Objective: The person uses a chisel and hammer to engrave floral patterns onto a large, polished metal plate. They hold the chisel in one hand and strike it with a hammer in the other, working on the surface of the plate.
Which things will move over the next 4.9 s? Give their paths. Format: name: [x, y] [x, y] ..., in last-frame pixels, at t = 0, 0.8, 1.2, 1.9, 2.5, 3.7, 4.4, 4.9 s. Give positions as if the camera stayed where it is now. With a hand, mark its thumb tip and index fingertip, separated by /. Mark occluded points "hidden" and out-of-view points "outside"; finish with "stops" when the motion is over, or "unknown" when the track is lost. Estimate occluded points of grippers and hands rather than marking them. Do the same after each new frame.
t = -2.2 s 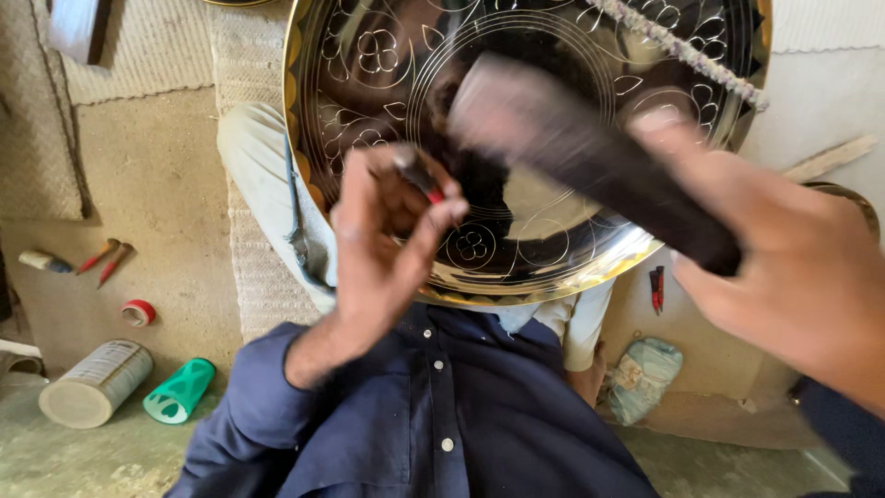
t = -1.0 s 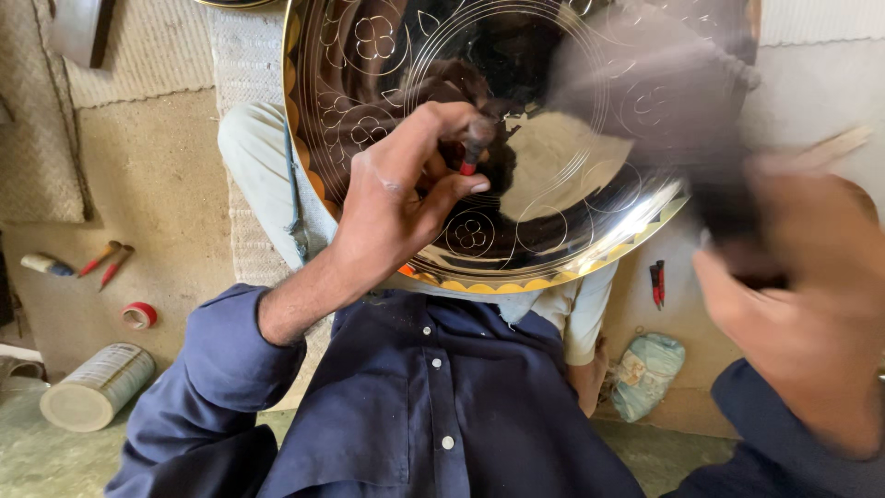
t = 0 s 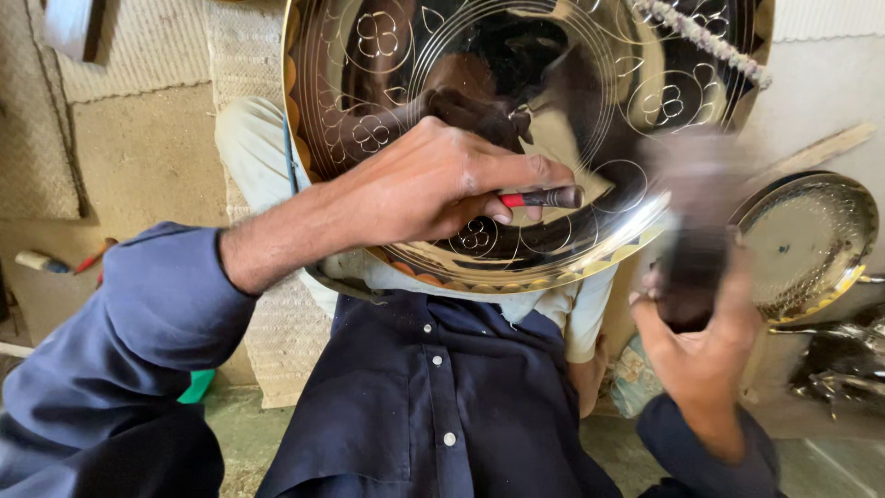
small chisel with red band: [539, 199] [529, 200] [535, 201] [478, 164] [462, 174] [460, 184] [411, 200] [430, 197]
dark wooden mallet: [696, 228] [619, 242] [763, 301] [693, 150] [762, 110] [750, 211] [733, 182] [664, 180]
left hand: [492, 207]/[569, 168] [491, 205]/[566, 171] [484, 203]/[573, 177] [447, 186]/[475, 135] [454, 199]/[456, 147] [490, 229]/[471, 181] [432, 228]/[406, 169] [445, 226]/[424, 166]
right hand: [640, 292]/[723, 230] [618, 301]/[675, 246] [662, 291]/[801, 274] [676, 230]/[733, 141] [673, 234]/[698, 127] [617, 266]/[690, 226] [627, 279]/[722, 212] [633, 270]/[726, 182]

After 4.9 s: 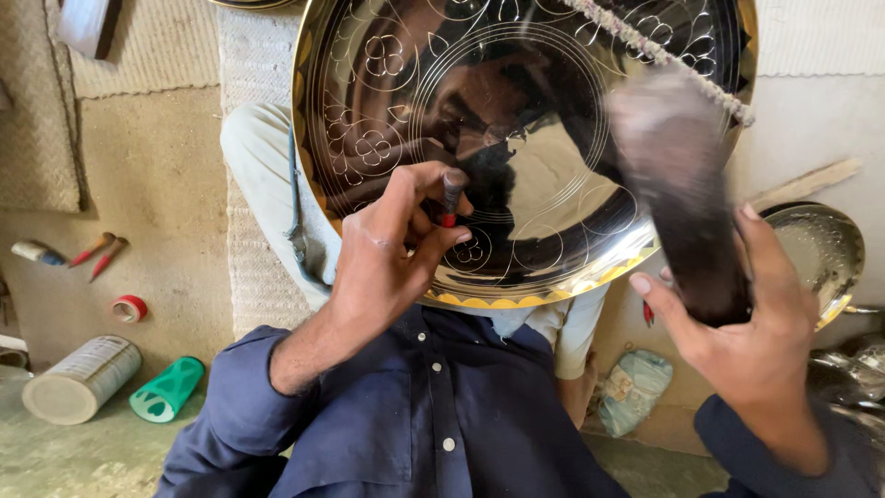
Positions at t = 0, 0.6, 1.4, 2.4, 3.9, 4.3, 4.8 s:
small chisel with red band: [451, 202] [455, 201] [536, 266] [495, 216] [493, 223] [526, 256] [533, 293]
dark wooden mallet: [683, 196] [579, 188] [605, 300] [783, 238] [624, 225] [669, 280] [654, 331]
left hand: [463, 231]/[447, 172] [462, 230]/[456, 169] [497, 275]/[573, 250] [464, 239]/[504, 178] [478, 252]/[507, 193] [491, 277]/[556, 235] [487, 299]/[559, 285]
right hand: [645, 283]/[746, 203] [662, 257]/[663, 170] [598, 354]/[665, 313] [676, 306]/[767, 254] [663, 310]/[672, 199] [630, 353]/[693, 275] [590, 373]/[657, 330]

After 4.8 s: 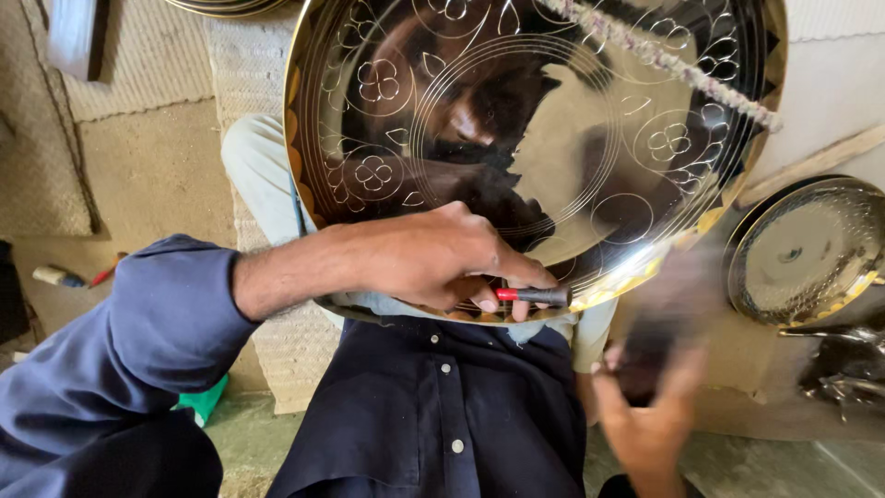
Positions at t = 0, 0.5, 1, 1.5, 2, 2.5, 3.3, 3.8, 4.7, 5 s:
small chisel with red band: [532, 296] [497, 233] [474, 230] [447, 221] [490, 237] [514, 251] [504, 236] [491, 226] [454, 233] [441, 226]
dark wooden mallet: [664, 325] [663, 271] [595, 243] [647, 148] [614, 251] [662, 288] [725, 248] [655, 254] [571, 213] [574, 206]
left hand: [485, 304]/[559, 287] [468, 256]/[514, 199] [464, 251]/[493, 186] [452, 252]/[443, 194] [468, 259]/[507, 210] [482, 276]/[546, 225] [467, 262]/[521, 209] [478, 259]/[495, 197] [462, 258]/[453, 198] [463, 255]/[439, 205]
right hand: [599, 370]/[666, 324] [649, 333]/[727, 283] [666, 311]/[658, 220] [666, 279]/[672, 158] [661, 324]/[692, 234] [631, 357]/[702, 290] [648, 339]/[718, 268] [645, 311]/[697, 249] [676, 285]/[629, 182] [682, 275]/[627, 173]

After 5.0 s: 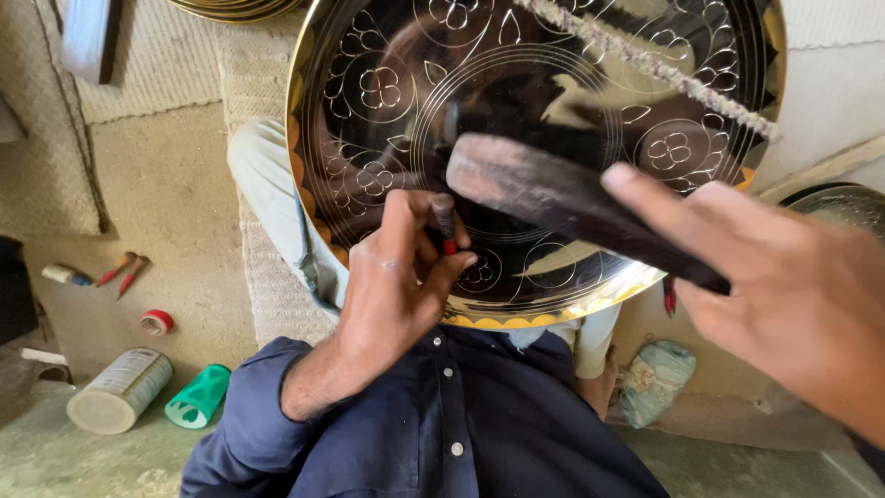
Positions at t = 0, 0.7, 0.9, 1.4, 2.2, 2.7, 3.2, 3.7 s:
small chisel with red band: [447, 227] [471, 231] [484, 236] [506, 242] [493, 230] [456, 239] [432, 243] [431, 239]
dark wooden mallet: [581, 208] [606, 223] [623, 244] [634, 249] [678, 287] [589, 221] [540, 202] [555, 144]
left hand: [468, 256]/[445, 207] [479, 264]/[468, 207] [486, 266]/[484, 206] [491, 271]/[519, 215] [490, 273]/[503, 201] [464, 263]/[453, 197] [459, 259]/[414, 224] [461, 257]/[415, 223]
right hand: [690, 278]/[635, 175] [683, 287]/[652, 174] [697, 307]/[670, 203] [691, 325]/[710, 239] [636, 343]/[710, 287] [679, 293]/[660, 193] [665, 251]/[575, 171] [683, 241]/[607, 130]

